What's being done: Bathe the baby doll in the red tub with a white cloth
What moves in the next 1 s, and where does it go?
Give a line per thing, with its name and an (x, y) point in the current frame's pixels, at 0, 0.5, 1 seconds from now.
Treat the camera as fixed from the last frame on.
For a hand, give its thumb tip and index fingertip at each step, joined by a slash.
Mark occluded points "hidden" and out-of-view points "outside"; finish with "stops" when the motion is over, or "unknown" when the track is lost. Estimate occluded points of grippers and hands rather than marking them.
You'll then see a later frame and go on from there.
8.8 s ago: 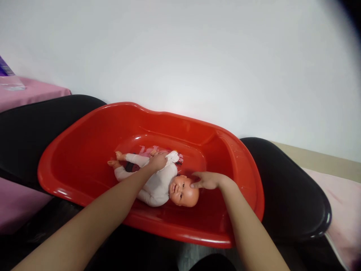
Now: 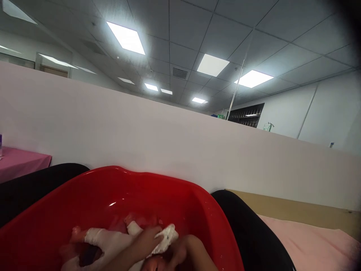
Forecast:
white cloth: (166, 237) (161, 229) (179, 213)
left hand: (161, 236)/(162, 239) (159, 230)/(159, 233) (152, 266)/(149, 254)

